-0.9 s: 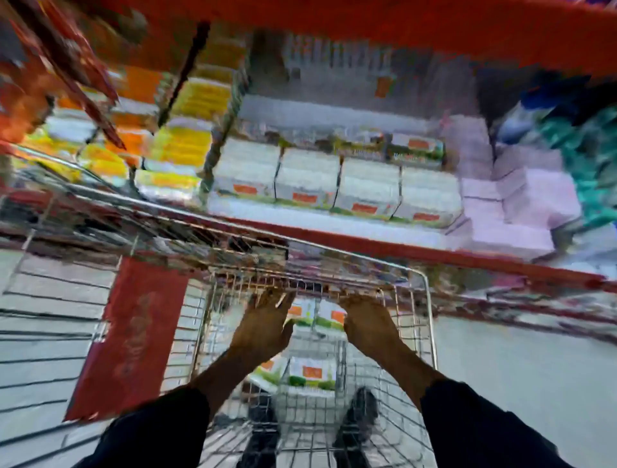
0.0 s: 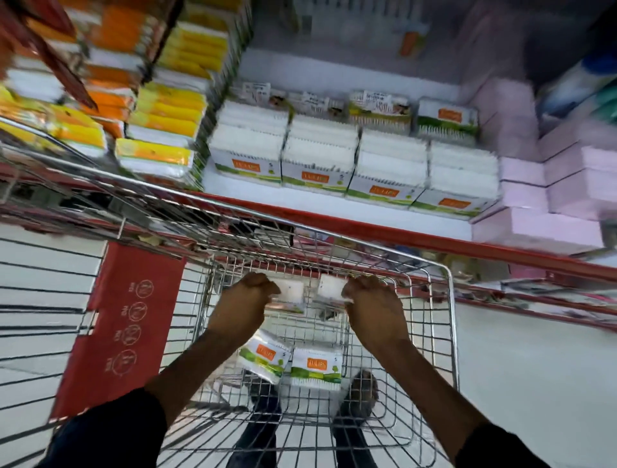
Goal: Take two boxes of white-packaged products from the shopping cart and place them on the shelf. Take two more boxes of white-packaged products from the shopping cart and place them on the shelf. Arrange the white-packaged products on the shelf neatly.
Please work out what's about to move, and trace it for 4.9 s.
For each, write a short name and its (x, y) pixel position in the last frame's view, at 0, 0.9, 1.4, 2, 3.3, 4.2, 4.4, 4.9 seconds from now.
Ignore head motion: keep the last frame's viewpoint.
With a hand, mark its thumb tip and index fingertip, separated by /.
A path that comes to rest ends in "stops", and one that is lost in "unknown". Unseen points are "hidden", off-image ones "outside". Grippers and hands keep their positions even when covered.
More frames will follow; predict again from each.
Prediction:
white cotton bud pack: (286, 294) (240, 170) (248, 178) (240, 176) stops
white cotton bud pack: (334, 291) (302, 180) (302, 187) (313, 189) stops
white cotton bud pack: (264, 355) (264, 355) (264, 355) (264, 355) (298, 267) (395, 202) (392, 204) (388, 205)
white cotton bud pack: (316, 368) (316, 368) (316, 368) (316, 368) (391, 258) (451, 214) (443, 215) (445, 214)
left hand: (257, 302)/(278, 293) (210, 176)/(227, 160) (217, 184)/(236, 168) (248, 288)/(259, 270) (270, 299)/(297, 276) (382, 214)/(411, 198) (377, 217)/(407, 200) (376, 213)/(405, 198)
right hand: (356, 314)/(346, 297) (329, 196)/(318, 181) (323, 197)/(311, 183) (334, 287)/(325, 274) (416, 295)/(406, 270) (483, 239)/(470, 215) (473, 245)/(464, 218) (466, 221)/(453, 210)

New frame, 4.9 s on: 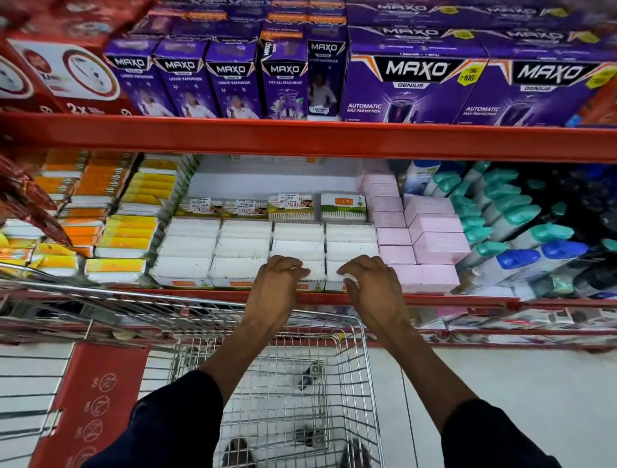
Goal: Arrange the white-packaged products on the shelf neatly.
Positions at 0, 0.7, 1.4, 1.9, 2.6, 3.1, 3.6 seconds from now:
white cotton bud pack: (346, 275) (347, 275) (359, 276) stops
left hand: (286, 285)/(306, 269) (302, 278)/(307, 251) (254, 279)/(261, 268) (184, 284)/(201, 269) (183, 293)/(189, 274) (203, 293)/(209, 273) (205, 294)/(207, 270)
right hand: (350, 281)/(340, 274) (344, 273)/(339, 255) (313, 278)/(303, 268) (253, 273)/(244, 270) (229, 301)/(230, 270) (263, 302)/(278, 265) (301, 296)/(328, 259)

